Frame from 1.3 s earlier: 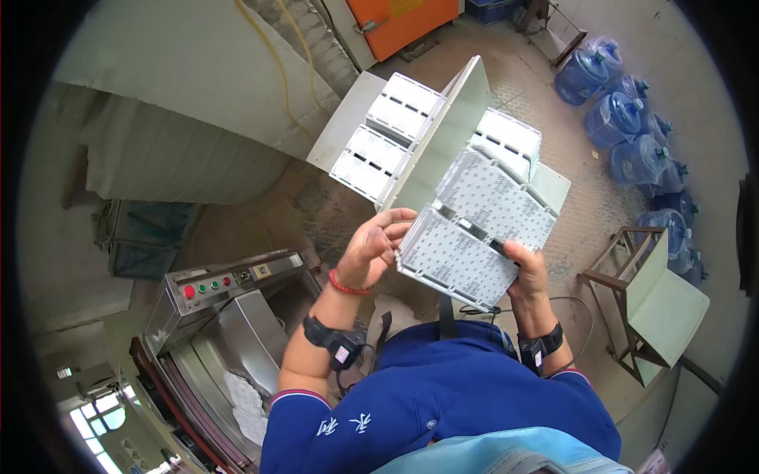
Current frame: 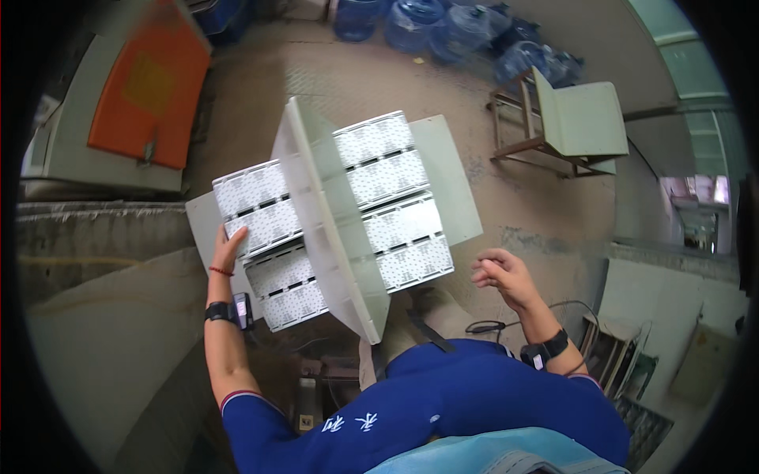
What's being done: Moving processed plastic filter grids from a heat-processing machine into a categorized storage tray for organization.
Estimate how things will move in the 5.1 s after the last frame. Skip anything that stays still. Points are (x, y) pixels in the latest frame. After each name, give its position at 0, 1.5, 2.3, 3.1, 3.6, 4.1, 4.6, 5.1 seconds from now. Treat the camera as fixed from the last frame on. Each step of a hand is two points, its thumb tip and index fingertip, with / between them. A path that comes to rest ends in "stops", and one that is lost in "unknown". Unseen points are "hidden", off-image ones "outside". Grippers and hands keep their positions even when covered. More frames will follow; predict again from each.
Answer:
left hand: (245, 233)/(239, 222) outside outside outside outside stops
right hand: (489, 265)/(482, 258) outside/(447, 471) outside outside outside outside outside outside

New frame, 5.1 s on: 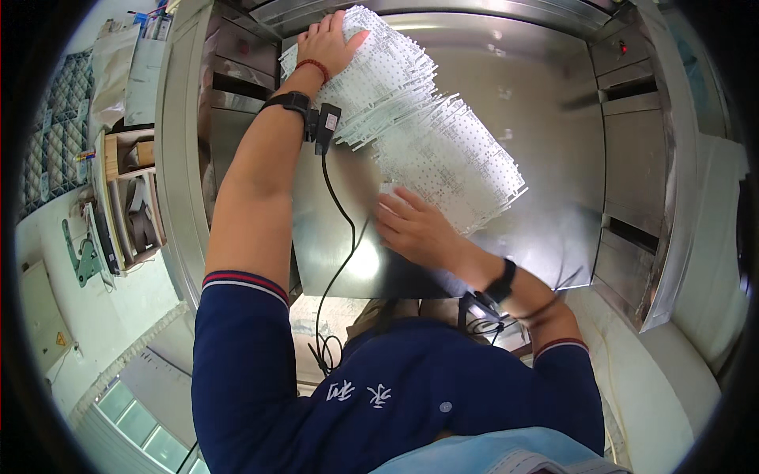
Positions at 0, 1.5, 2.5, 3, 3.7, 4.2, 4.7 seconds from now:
stack of white grid panels: (451, 164) (498, 146) (553, 261) (557, 265) (517, 247) (536, 238) (543, 222)
left hand: (365, 37)/(343, 13) (460, 149)/(426, 129) (533, 259)/(531, 223) (555, 257)/(547, 207) (495, 248)/(495, 194) (532, 249)/(530, 191) (555, 207)/(535, 184)
right hand: (390, 236)/(391, 219) (535, 183)/(538, 193) (547, 298)/(542, 288) (546, 305)/(557, 290) (540, 277)/(563, 255) (531, 284)/(583, 245) (540, 264)/(557, 249)

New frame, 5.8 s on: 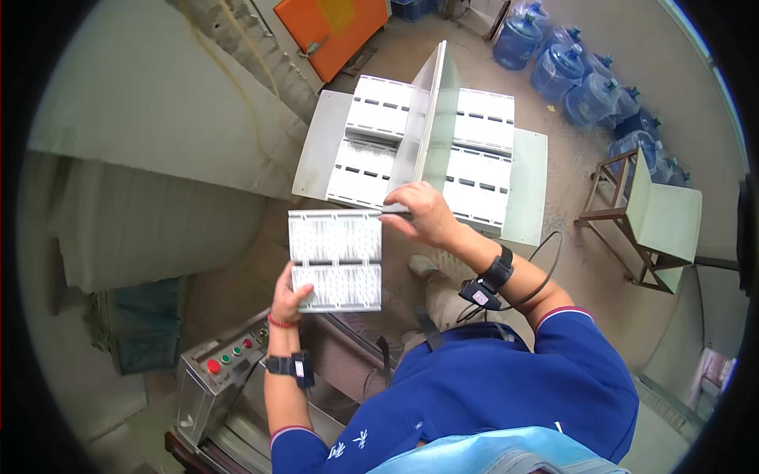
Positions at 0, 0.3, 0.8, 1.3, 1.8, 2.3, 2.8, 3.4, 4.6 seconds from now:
stack of white grid panels: (336, 261) (359, 160) (369, 157) (378, 158) stops
stack of white grid panels: outside outside outside outside outside outside (354, 463) (358, 464) (337, 445)
left hand: (315, 291)/(313, 264) (335, 183)/(334, 170) (345, 177)/(332, 166) (322, 162)/(308, 167) (357, 353)/(345, 339) outside outside outside outside
right hand: (384, 226)/(390, 210) (382, 207)/(400, 205) (387, 199)/(400, 197) (373, 202)/(387, 205) (447, 218)/(450, 208) (406, 361)/(398, 349) (399, 409)/(392, 400) (373, 445)/(367, 437) (334, 468)/(323, 466)

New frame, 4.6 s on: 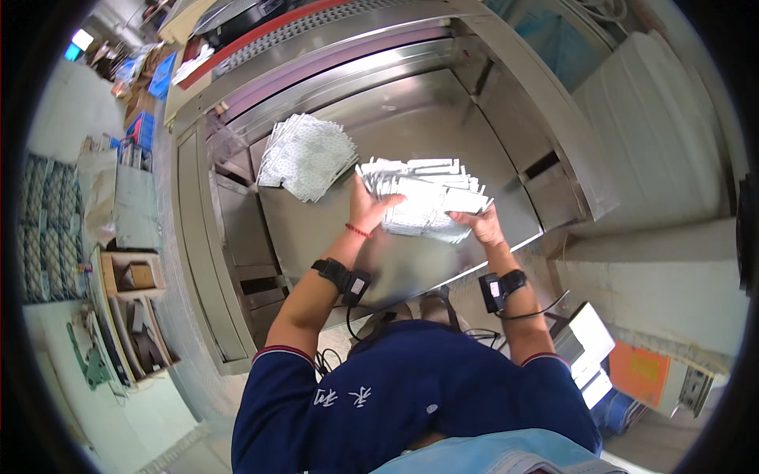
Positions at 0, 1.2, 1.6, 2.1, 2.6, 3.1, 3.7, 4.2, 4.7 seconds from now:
stack of white grid panels: (423, 199) (441, 239) (468, 246) (560, 323) (532, 471) (520, 460) (521, 448) (516, 448) (513, 460)
left hand: (406, 198)/(380, 171) (411, 213)/(417, 220) (447, 201)/(446, 212) (585, 272)/(583, 254) (613, 379)/(608, 372) (589, 418)/(600, 409) (585, 419)/(596, 412) (583, 423)/(591, 413) (570, 436)/(583, 423)
right hand: (453, 218)/(456, 199) (457, 233)/(456, 223) (466, 258)/(474, 241) (547, 339)/(549, 326) outside/(520, 469) (511, 462)/(510, 458) (514, 450)/(511, 447) (508, 453)/(503, 453) (527, 452)/(524, 449)

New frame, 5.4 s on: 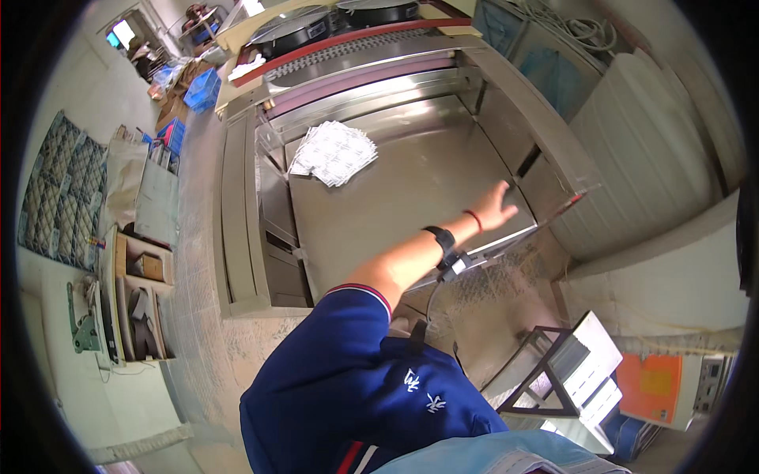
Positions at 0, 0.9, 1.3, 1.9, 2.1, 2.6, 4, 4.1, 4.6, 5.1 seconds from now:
stack of white grid panels: (333, 153) (341, 158) (344, 155) (401, 181) (440, 207) (473, 221) (435, 185) stops
left hand: (516, 213)/(507, 190) (320, 135)/(298, 146) (338, 123)/(313, 131) (414, 147)/(385, 137) (454, 172)/(426, 154) (491, 200)/(467, 172) (422, 190)/(399, 160) (420, 197)/(398, 163) (430, 203)/(410, 158) (432, 199)/(410, 160)
right hand: (568, 411)/(570, 410) (517, 247)/(517, 246) (498, 263)/(500, 261) (450, 248)/(447, 253) (458, 242)/(448, 243) (490, 237)/(485, 236) (465, 203)/(470, 182) (465, 208)/(470, 185) (459, 208)/(475, 169) (472, 189)/(477, 165)

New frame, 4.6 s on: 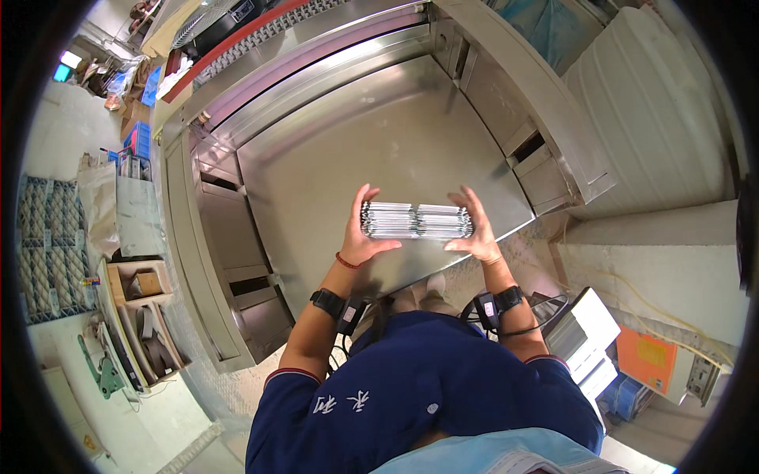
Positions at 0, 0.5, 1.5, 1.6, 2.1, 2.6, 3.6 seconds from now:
stack of white grid panels: (415, 220) (415, 218) (430, 234) (446, 250) (555, 323) (530, 434) (529, 434)
left hand: (403, 247)/(371, 188) (405, 239)/(372, 187) (437, 245)/(421, 210) (464, 250)/(454, 209) (554, 286)/(550, 272) (568, 421)/(568, 406) (588, 402)/(599, 391)
right hand: (439, 252)/(459, 190) (453, 239)/(462, 186) (457, 259)/(465, 225) (474, 275)/(482, 241) (547, 345)/(550, 326) (518, 450)/(523, 437) (525, 441)/(522, 436)

